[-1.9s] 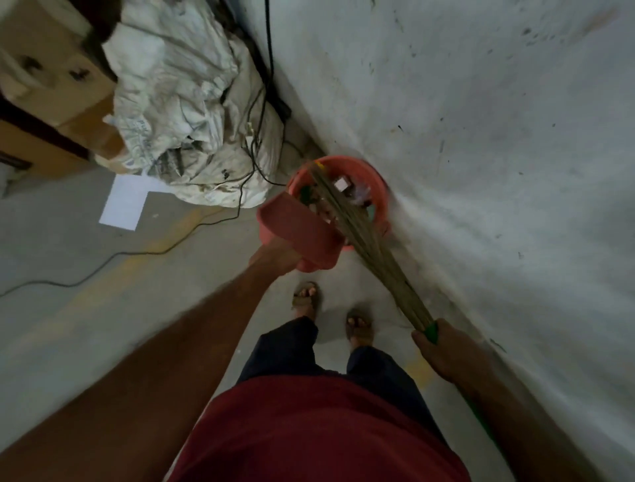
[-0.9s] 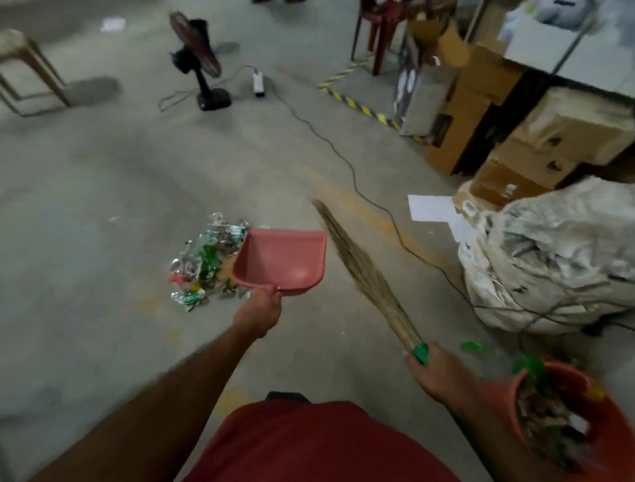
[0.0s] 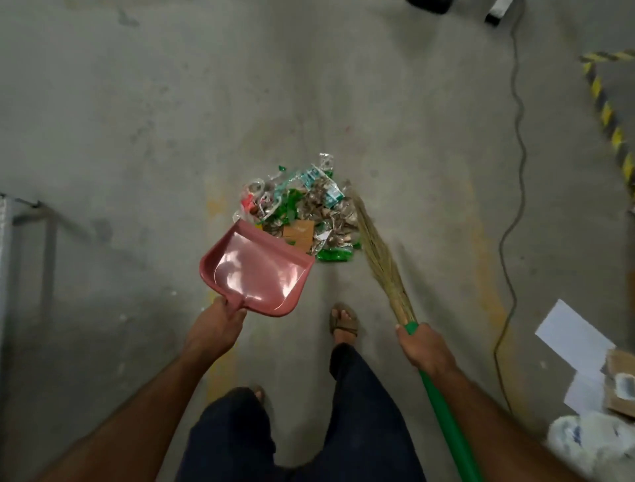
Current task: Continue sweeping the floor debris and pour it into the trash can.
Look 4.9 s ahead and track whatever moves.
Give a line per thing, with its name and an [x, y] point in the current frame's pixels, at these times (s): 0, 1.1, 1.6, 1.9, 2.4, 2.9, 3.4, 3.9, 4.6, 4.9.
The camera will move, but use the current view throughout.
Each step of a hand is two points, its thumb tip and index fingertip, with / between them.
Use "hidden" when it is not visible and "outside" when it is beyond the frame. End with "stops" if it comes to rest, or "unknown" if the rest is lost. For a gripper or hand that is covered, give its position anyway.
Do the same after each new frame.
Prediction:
red plastic dustpan: [258, 270] [261, 271] [247, 300] [246, 301] [240, 316] [240, 315] [273, 299] [283, 292] [293, 262] [287, 251]
grass broom with green handle: [396, 293] [360, 287] [312, 300] [333, 300] [285, 298] [303, 293] [353, 290] [362, 277] [340, 219] [340, 232]
pile of wrappers and cardboard scraps: [303, 211] [292, 211] [290, 215] [285, 217] [275, 221] [274, 221] [284, 219] [292, 219] [297, 215] [297, 212]
left hand: [243, 309]/[237, 310] [257, 296]/[247, 300] [243, 324]/[232, 323] [241, 326]/[233, 328] [238, 340]/[228, 345] [238, 340]/[228, 342] [268, 323]/[262, 325] [279, 315]/[272, 317] [293, 276]/[290, 279] [288, 261]/[282, 263]
right hand: [397, 323]/[413, 335] [382, 333]/[394, 332] [330, 324]/[338, 326] [339, 318]/[346, 329] [308, 316]/[315, 321] [310, 303]/[318, 316] [382, 321]/[396, 323] [391, 302]/[401, 304] [377, 227]/[377, 219] [381, 236]/[376, 226]

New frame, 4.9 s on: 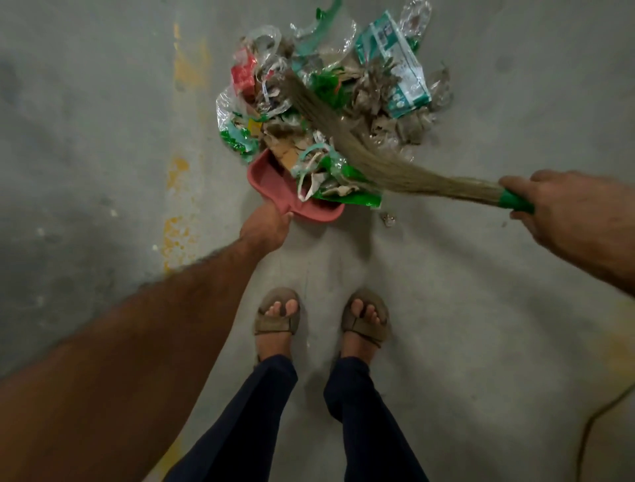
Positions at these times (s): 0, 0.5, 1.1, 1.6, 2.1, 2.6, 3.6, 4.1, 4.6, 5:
red plastic dustpan: [293, 191] [276, 212] [217, 313] hidden hidden hidden hidden hidden outside hidden
grass broom with green handle: [412, 179] [386, 265] outside hidden hidden hidden outside outside outside outside
pile of wrappers and cardboard scraps: [327, 109] [318, 129] [264, 314] hidden hidden hidden outside outside [338, 107] [338, 107]
left hand: [290, 212]/[279, 210] [271, 246]/[260, 243] [176, 413]/[152, 375] unknown
right hand: [515, 215]/[508, 185] [443, 382]/[464, 371] outside unknown

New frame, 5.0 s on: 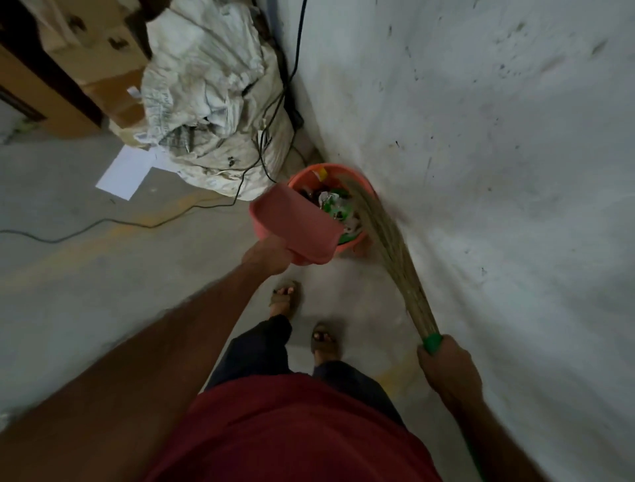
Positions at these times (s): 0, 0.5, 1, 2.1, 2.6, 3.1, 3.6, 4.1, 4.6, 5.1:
red plastic dustpan: [296, 225] [290, 234] [201, 258] [175, 255] outside outside outside outside outside outside
grass broom with green handle: [403, 273] [397, 285] [347, 289] [280, 255] [28, 390] outside outside [37, 480] outside outside
pile of wrappers and cardboard scraps: [335, 209] [335, 209] [335, 209] [335, 209] [335, 209] [335, 209] [335, 209] outside outside outside
left hand: [286, 255]/[291, 247] [272, 265]/[278, 253] [184, 296]/[196, 289] [172, 300]/[164, 303] outside outside outside outside outside outside
right hand: [420, 346]/[434, 353] [409, 363]/[421, 370] [356, 371]/[369, 377] [326, 304]/[339, 300] [104, 363]/[130, 336] [13, 468]/[15, 447] outside [44, 456]/[60, 440] outside outside

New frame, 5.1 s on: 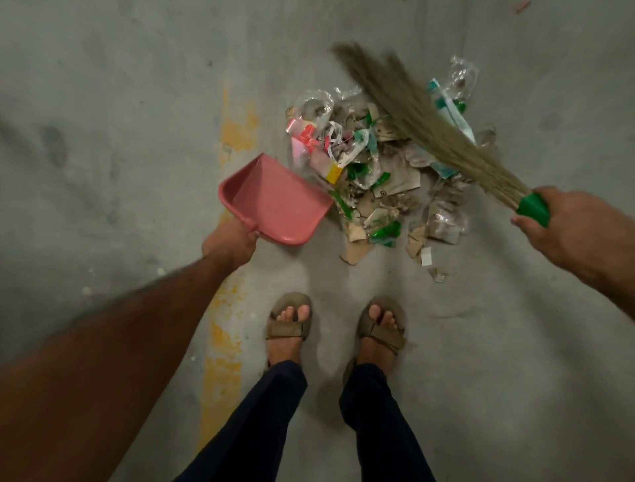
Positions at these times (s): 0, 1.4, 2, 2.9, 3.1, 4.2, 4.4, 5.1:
red plastic dustpan: [275, 200] hidden hidden hidden hidden outside outside outside
grass broom with green handle: [456, 151] hidden hidden hidden hidden outside outside hidden
pile of wrappers and cardboard scraps: [382, 169] [458, 110] outside outside outside outside outside [421, 175]
left hand: [255, 232]/[247, 228] [276, 387]/[176, 314] unknown

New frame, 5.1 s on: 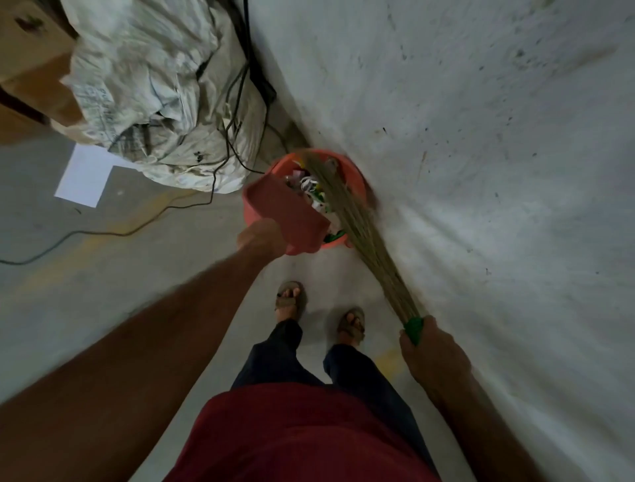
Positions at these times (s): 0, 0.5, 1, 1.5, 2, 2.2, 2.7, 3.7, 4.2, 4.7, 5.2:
red plastic dustpan: [263, 226] [232, 243] [103, 326] outside outside outside outside outside outside outside outside
grass broom with green handle: [377, 256] [342, 278] [233, 284] [46, 469] outside outside outside [38, 445] [30, 452] [71, 425] [14, 462]
pile of wrappers and cardboard scraps: [314, 194] [314, 194] [314, 194] [314, 194] [314, 194] [314, 194] [314, 194] [314, 194] outside outside outside
right hand: [403, 328]/[422, 329] [375, 346]/[394, 352] [317, 346]/[330, 335] [153, 465]/[179, 440] outside outside outside [26, 432]/[22, 420] [32, 444]/[44, 430] [86, 419]/[95, 410] [43, 456]/[44, 443]

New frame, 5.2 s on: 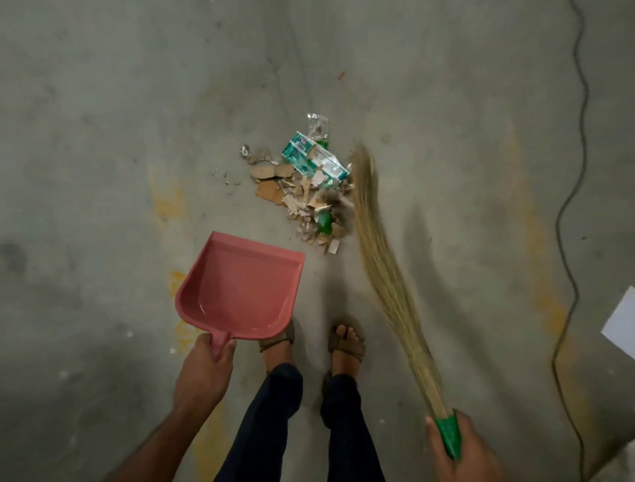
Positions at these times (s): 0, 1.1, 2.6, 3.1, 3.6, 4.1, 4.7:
red plastic dustpan: [241, 287] [177, 271] [264, 204] [269, 221] [266, 222] [249, 228] [264, 236]
grass broom with green handle: [402, 313] [260, 203] [364, 74] [379, 177] [358, 155] [370, 189] [383, 194]
pile of wrappers and cardboard scraps: [306, 184] [299, 176] [317, 163] [311, 170] [314, 180] [305, 191] [305, 191]
left hand: [230, 340]/[221, 348] [172, 320]/[163, 331] [260, 242]/[251, 248] [263, 252]/[253, 257] [254, 252]/[243, 253] [237, 258]/[224, 255] [249, 255]/[240, 257]
right hand: [423, 427]/[435, 421] [272, 224]/[286, 245] [389, 124]/[398, 118] [421, 241]/[426, 211] [391, 210]/[397, 187] [400, 262]/[411, 233] [420, 266]/[429, 235]

